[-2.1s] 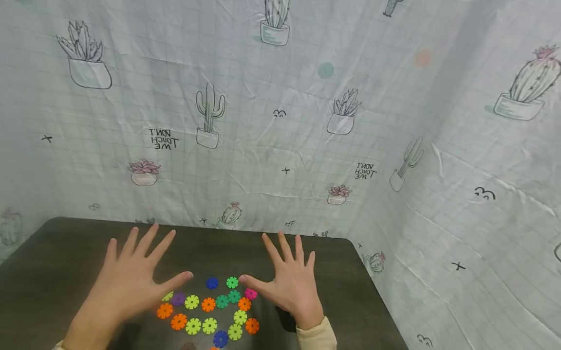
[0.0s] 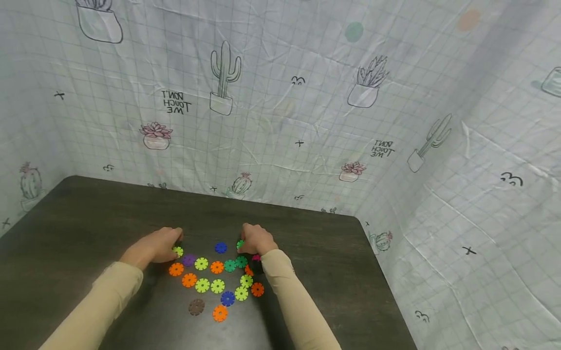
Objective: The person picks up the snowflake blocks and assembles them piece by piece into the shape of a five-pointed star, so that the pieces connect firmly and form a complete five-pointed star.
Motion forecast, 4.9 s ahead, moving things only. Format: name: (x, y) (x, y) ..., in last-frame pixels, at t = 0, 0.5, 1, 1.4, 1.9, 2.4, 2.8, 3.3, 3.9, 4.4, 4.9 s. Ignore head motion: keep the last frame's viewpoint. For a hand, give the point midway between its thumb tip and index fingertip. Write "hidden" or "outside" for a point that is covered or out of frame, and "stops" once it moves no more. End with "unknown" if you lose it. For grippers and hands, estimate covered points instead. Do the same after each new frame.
lime snowflake block: (178, 252) (178, 251) (209, 228) (221, 235) (222, 235) (221, 237) (222, 238) (219, 246) (201, 238) (199, 235) (197, 232)
bright green snowflake block: (240, 244) (240, 246) (231, 222) (233, 233) (234, 233) (234, 234) (232, 237) (228, 244) (214, 234) (211, 230) (210, 228)
left hand: (190, 249) (191, 249) (225, 227) (234, 235) (236, 234) (236, 234) (232, 238) (230, 242) (215, 235) (211, 233) (209, 230)
right hand: (251, 245) (251, 245) (244, 223) (247, 234) (249, 234) (248, 233) (247, 235) (244, 240) (230, 221) (230, 242) (232, 246)

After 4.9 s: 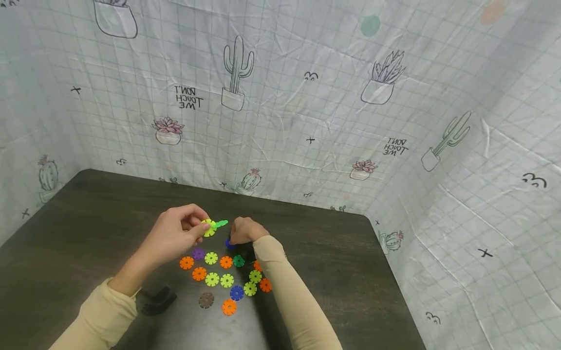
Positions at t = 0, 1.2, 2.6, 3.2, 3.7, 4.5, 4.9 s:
lime snowflake block: (209, 227) (214, 230) (224, 225) (248, 216) (302, 247) (305, 251) (307, 253)
bright green snowflake block: (221, 224) (227, 222) (234, 217) (258, 210) (309, 246) (314, 255) (314, 255)
blue snowflake block: (229, 243) (237, 226) (233, 227) (256, 217) (307, 249) (309, 256) (310, 260)
left hand: (220, 226) (227, 223) (231, 221) (235, 213) (222, 239) (198, 262) (197, 263)
right hand: (241, 241) (248, 222) (249, 227) (270, 215) (320, 244) (278, 253) (274, 257)

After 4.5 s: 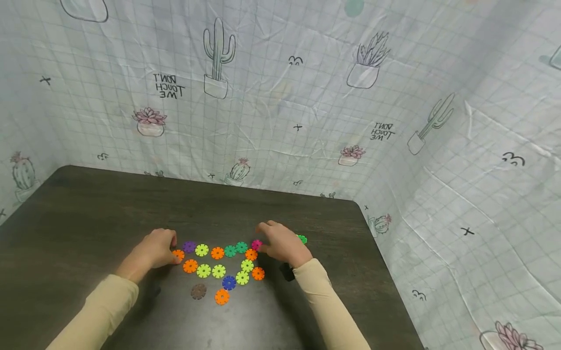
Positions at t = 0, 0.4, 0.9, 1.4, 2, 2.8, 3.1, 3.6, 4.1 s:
orange snowflake block: (178, 256) (178, 254) (180, 251) (199, 228) (215, 221) (220, 226) (219, 230) (216, 231) (214, 229)
pink snowflake block: (257, 245) (256, 244) (259, 245) (249, 215) (230, 218) (231, 222) (229, 226) stops
left hand: (189, 254) (188, 255) (188, 250) (211, 229) (230, 218) (231, 224) (230, 227) stops
right hand: (269, 241) (266, 245) (268, 245) (257, 215) (241, 217) (244, 221) (244, 224) (241, 225) (237, 225)

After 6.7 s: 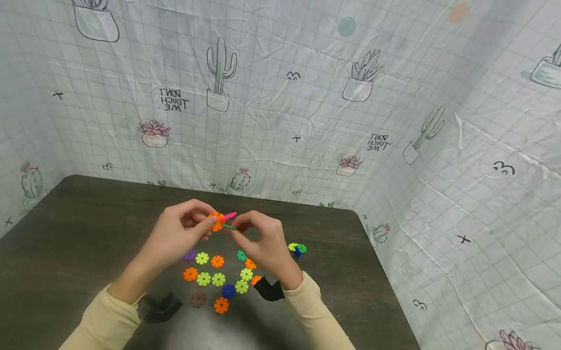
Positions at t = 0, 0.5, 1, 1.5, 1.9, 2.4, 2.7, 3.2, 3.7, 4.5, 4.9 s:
orange snowflake block: (216, 222) (215, 226) (213, 235) (223, 230) (254, 209) (271, 242) (276, 244) (277, 245) (277, 246) (277, 246) hidden
pink snowflake block: (230, 216) (229, 219) (225, 227) (234, 222) (265, 204) (279, 239) (285, 242) (284, 243) (284, 243) (284, 243) hidden
teal green snowflake block: (230, 227) (226, 230) (223, 238) (232, 233) (263, 211) (278, 244) (283, 247) (284, 248) (285, 250) (285, 250) hidden
purple snowflake block: (190, 256) (190, 256) (190, 256) (190, 256) (190, 256) (190, 256) (190, 256) (191, 253) (190, 252) (196, 245) (207, 234)
teal green snowflake block: (241, 256) (241, 256) (241, 256) (241, 256) (241, 256) (241, 256) (241, 256) (241, 256) (240, 256) (238, 252) (240, 225)
left hand: (228, 220) (226, 223) (223, 233) (234, 231) (232, 229) (220, 234) (211, 241) (203, 254) (200, 255) (211, 242) (224, 230)
right hand: (241, 229) (240, 232) (236, 242) (245, 237) (271, 217) (289, 244) (293, 249) (278, 240) (241, 249) (251, 253) (254, 226)

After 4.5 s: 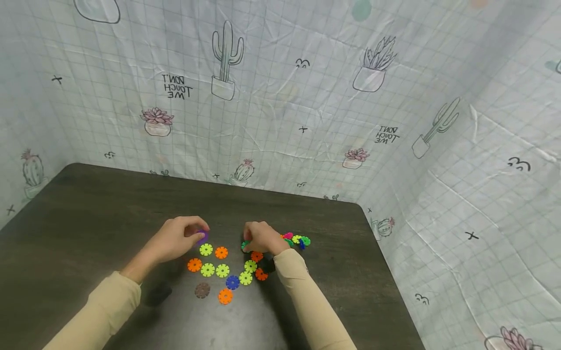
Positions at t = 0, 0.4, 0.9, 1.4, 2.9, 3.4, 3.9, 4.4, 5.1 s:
purple snowflake block: (202, 237) (214, 227) (231, 218) (237, 220) (236, 226) (234, 219) (226, 209) (224, 202) (228, 201)
teal green snowflake block: (245, 245) (247, 219) (248, 217) (249, 220) (243, 227) (246, 221) (239, 205) (238, 197) (243, 196)
left hand: (216, 234) (229, 223) (242, 213) (247, 216) (246, 220) (244, 214) (236, 204) (236, 198) (240, 197)
right hand: (255, 244) (260, 218) (261, 217) (261, 221) (257, 226) (253, 220) (260, 237) (266, 258) (269, 256)

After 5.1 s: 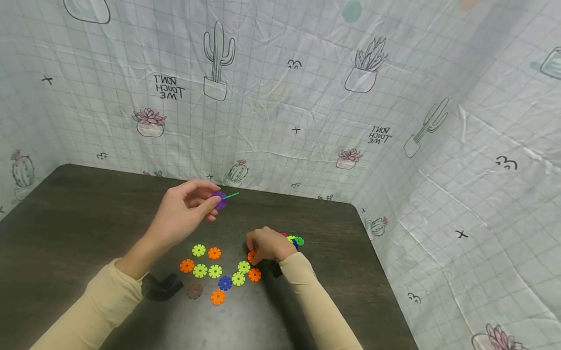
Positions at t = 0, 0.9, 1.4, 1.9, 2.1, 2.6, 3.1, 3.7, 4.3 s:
purple snowflake block: (218, 200) (220, 200) (218, 199) (217, 201) (217, 201) (219, 206) (219, 213) (242, 214) (265, 249)
teal green snowflake block: (231, 195) (233, 194) (231, 192) (230, 195) (230, 195) (231, 199) (230, 206) (254, 211) (274, 245)
orange snowflake block: (252, 256) (236, 203) (233, 206) (231, 207) (231, 207) (231, 209) (227, 215) (252, 218) (273, 249)
left hand: (232, 197) (233, 196) (232, 197) (230, 198) (231, 198) (232, 203) (232, 209) (239, 216) (210, 249)
right hand: (262, 257) (253, 206) (250, 208) (249, 209) (249, 208) (248, 211) (246, 217) (266, 223) (285, 250)

